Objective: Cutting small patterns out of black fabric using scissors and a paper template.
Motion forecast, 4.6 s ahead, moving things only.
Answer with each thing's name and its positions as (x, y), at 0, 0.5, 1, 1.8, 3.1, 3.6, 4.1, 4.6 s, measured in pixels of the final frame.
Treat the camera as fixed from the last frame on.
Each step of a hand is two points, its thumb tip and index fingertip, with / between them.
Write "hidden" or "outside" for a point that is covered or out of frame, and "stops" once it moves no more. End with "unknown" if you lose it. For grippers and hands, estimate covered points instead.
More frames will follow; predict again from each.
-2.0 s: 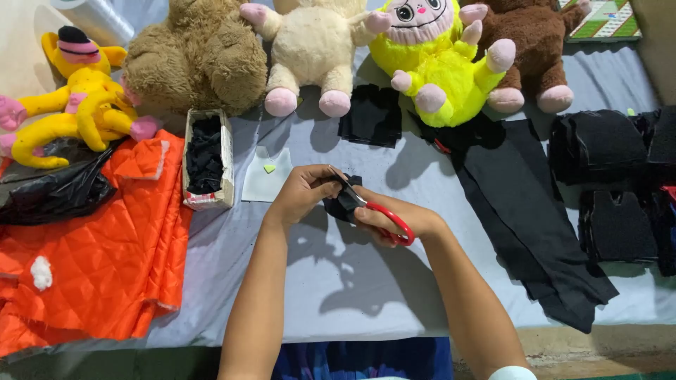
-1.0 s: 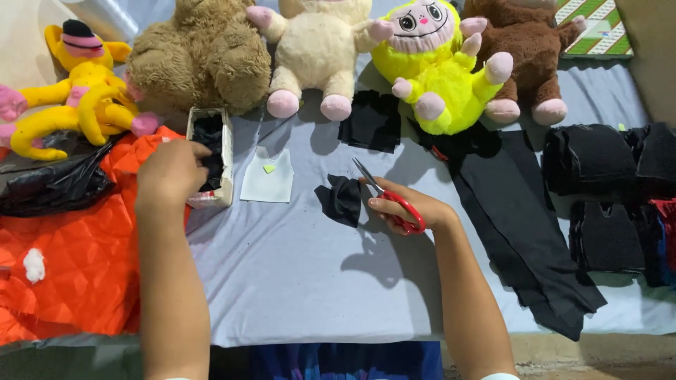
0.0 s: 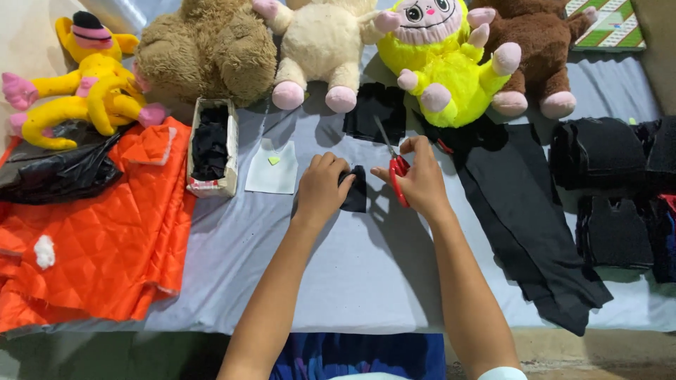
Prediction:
red-handled scissors: (396, 166) (376, 189) (379, 206) (379, 206) (388, 161) (380, 189) stops
small black fabric cutout: (353, 191) (339, 170) (359, 187) (351, 179) (334, 184) (334, 188) stops
left hand: (351, 177)/(346, 173) (350, 172)/(337, 144) (349, 169)/(337, 135) (350, 162)/(345, 143) (348, 166)/(331, 163) (348, 168)/(326, 169) stops
right hand: (374, 173)/(404, 149) (375, 170)/(377, 161) (368, 173)/(367, 169) (369, 182)/(368, 182) (390, 161)/(384, 141) (375, 203)/(370, 176) (372, 197)/(367, 176) (372, 194)/(367, 175)

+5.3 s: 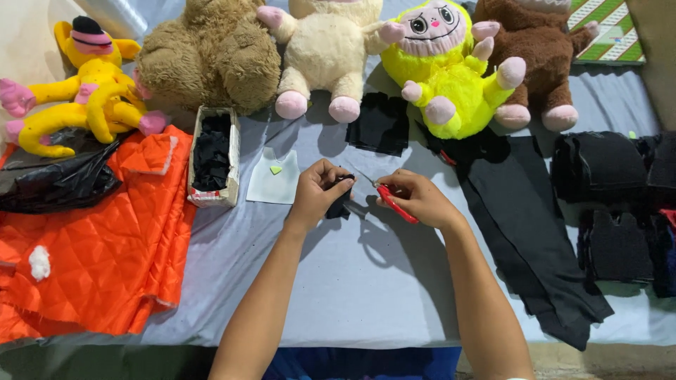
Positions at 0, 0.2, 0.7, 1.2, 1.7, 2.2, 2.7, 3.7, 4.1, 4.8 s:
red-handled scissors: (389, 197) (399, 181) (402, 185) (398, 188) (398, 192) (362, 212) (369, 203) stops
small black fabric cutout: (339, 199) (352, 205) (352, 205) (352, 205) (355, 202) (341, 203) (364, 203) (373, 120) (380, 122) (380, 122)
left hand: (355, 181)/(334, 183) (365, 188)/(362, 182) (342, 165)/(339, 164) (224, 135)/(219, 142) (352, 186)/(348, 183) (339, 179)/(330, 157) (353, 186)/(339, 161) (304, 152)/(304, 143) (322, 159)/(324, 153) (331, 165)/(335, 161)
right hand: (380, 198)/(374, 184) (387, 187)/(384, 181) (386, 188)/(382, 180) (387, 186)/(384, 179) (389, 189)/(387, 173) (359, 210)/(353, 187) (373, 186)/(373, 180) (388, 122)/(392, 81) (384, 160)/(387, 145) (370, 147)/(373, 106)

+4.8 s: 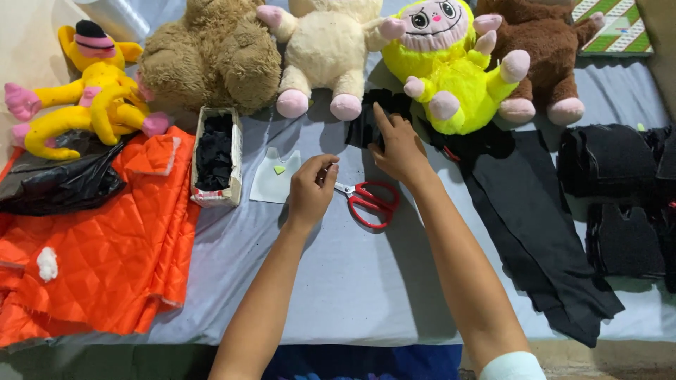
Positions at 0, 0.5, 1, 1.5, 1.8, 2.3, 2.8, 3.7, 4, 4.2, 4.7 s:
long black fabric strip: hidden hidden (499, 147) (508, 164) (469, 174) (379, 196) (367, 185) (305, 185) (341, 189) (321, 185) (316, 192)
irregular black fabric offcut: hidden hidden hidden hidden hidden (434, 218) (431, 209) (359, 251) (361, 248) (361, 246) (366, 229)
left hand: (334, 165)/(338, 160) (340, 168)/(344, 164) (341, 170)/(345, 167) (340, 170)/(344, 167) (352, 178)/(353, 164) (340, 176)/(337, 180) (335, 190)/(328, 161) (257, 147)/(287, 137) (324, 171)/(321, 139) (279, 151)/(273, 125) (278, 150)/(264, 125)
right hand: (373, 145)/(375, 104) (465, 158)/(485, 151) (503, 148)/(502, 143) (500, 162)/(506, 156) (413, 165)/(409, 158) (391, 196)/(390, 182) (421, 158)/(416, 160) (365, 193)/(364, 164) (362, 203)/(364, 200) (363, 203)/(368, 175) (387, 214)/(378, 203)

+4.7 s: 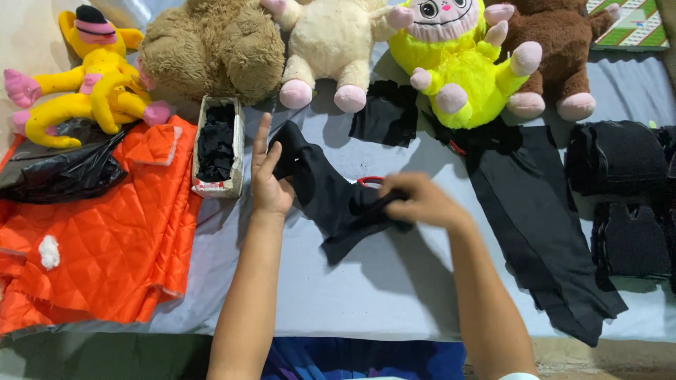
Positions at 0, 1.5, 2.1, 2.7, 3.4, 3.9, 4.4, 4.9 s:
red-handled scissors: (370, 182) (396, 195) (458, 202) stops
long black fabric strip: (317, 185) (343, 233) (340, 225) (336, 241) (357, 233) (382, 250) (370, 227) (367, 228)
irregular black fabric offcut: (368, 224) (527, 167) stops
left hand: (279, 142)/(266, 116) (329, 201)/(348, 162) (340, 172)/(328, 133) (349, 163)/(352, 138) (373, 198)/(371, 183) (353, 289)/(367, 269) (361, 177)/(360, 154) (346, 175)/(340, 144)
right hand: (389, 209)/(380, 197) (387, 195)/(397, 187) (333, 240)/(319, 237) (357, 265)/(365, 253) (401, 153)/(396, 148) (376, 191)/(365, 186) (385, 169)/(375, 168) (386, 168)/(391, 151)

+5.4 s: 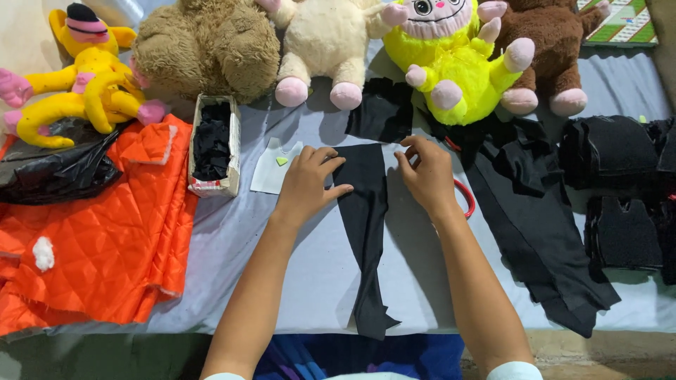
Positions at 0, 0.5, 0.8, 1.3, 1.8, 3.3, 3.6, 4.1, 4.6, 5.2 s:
white paper template: (270, 169) (270, 169) (270, 169) (270, 169) (270, 169) (293, 175) (292, 169) (342, 172) (366, 177) (365, 176)
small yellow-green chalk: (281, 160) (281, 160) (280, 159) (279, 157) (305, 163) (366, 167) (368, 163) (405, 147) (398, 145) (396, 149)
left hand: (351, 186)/(342, 163) (288, 157)/(280, 142) (278, 157)/(275, 139) (284, 160)/(283, 144) (300, 158)/(304, 148) (295, 155)/(272, 141) (300, 164)/(271, 141) (327, 151)/(311, 135) (356, 190)/(347, 158) (355, 207)/(345, 157)
right hand: (398, 153)/(401, 142) (391, 157)/(391, 150) (390, 158)/(390, 151) (389, 160)/(388, 154) (388, 159)/(389, 155) (369, 165)/(364, 160) (372, 163)/(366, 158) (410, 147)/(405, 144) (402, 146)/(398, 144) (401, 147)/(393, 142)

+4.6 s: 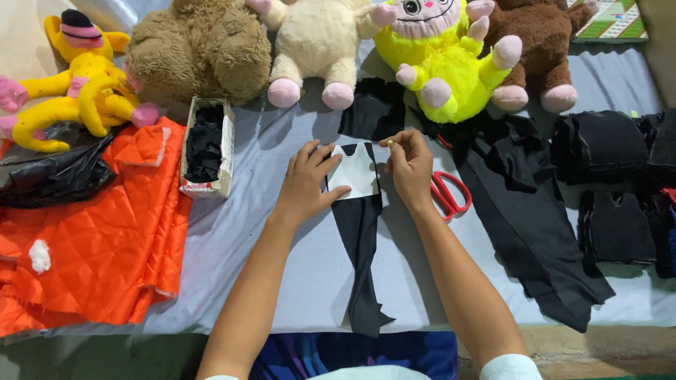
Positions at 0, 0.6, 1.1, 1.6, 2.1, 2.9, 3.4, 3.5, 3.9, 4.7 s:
left hand: (350, 189)/(340, 158) (349, 206)/(338, 156) (344, 220)/(334, 157) (346, 206)/(332, 156) (340, 203)/(330, 160) (342, 198)/(332, 163) (339, 199)/(331, 155) (340, 199)/(331, 155) (341, 200)/(332, 156) (338, 189)/(331, 152)
right hand: (394, 144)/(390, 142) (394, 146)/(386, 140) (382, 200)/(391, 192) (371, 166)/(376, 165) (354, 187)/(358, 169) (357, 188)/(357, 168) (356, 186)/(355, 165) (356, 185)/(355, 166) (357, 181)/(356, 164) (358, 179)/(356, 166)

